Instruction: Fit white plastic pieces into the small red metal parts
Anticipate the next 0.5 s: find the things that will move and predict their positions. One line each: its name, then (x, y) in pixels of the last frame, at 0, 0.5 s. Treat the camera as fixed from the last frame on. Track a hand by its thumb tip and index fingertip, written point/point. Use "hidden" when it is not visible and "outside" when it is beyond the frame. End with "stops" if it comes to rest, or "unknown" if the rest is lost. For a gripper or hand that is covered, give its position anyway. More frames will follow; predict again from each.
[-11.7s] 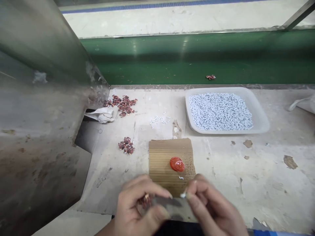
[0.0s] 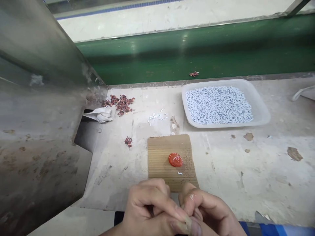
left hand: (186, 228)/(189, 224) (143, 179)/(151, 170)

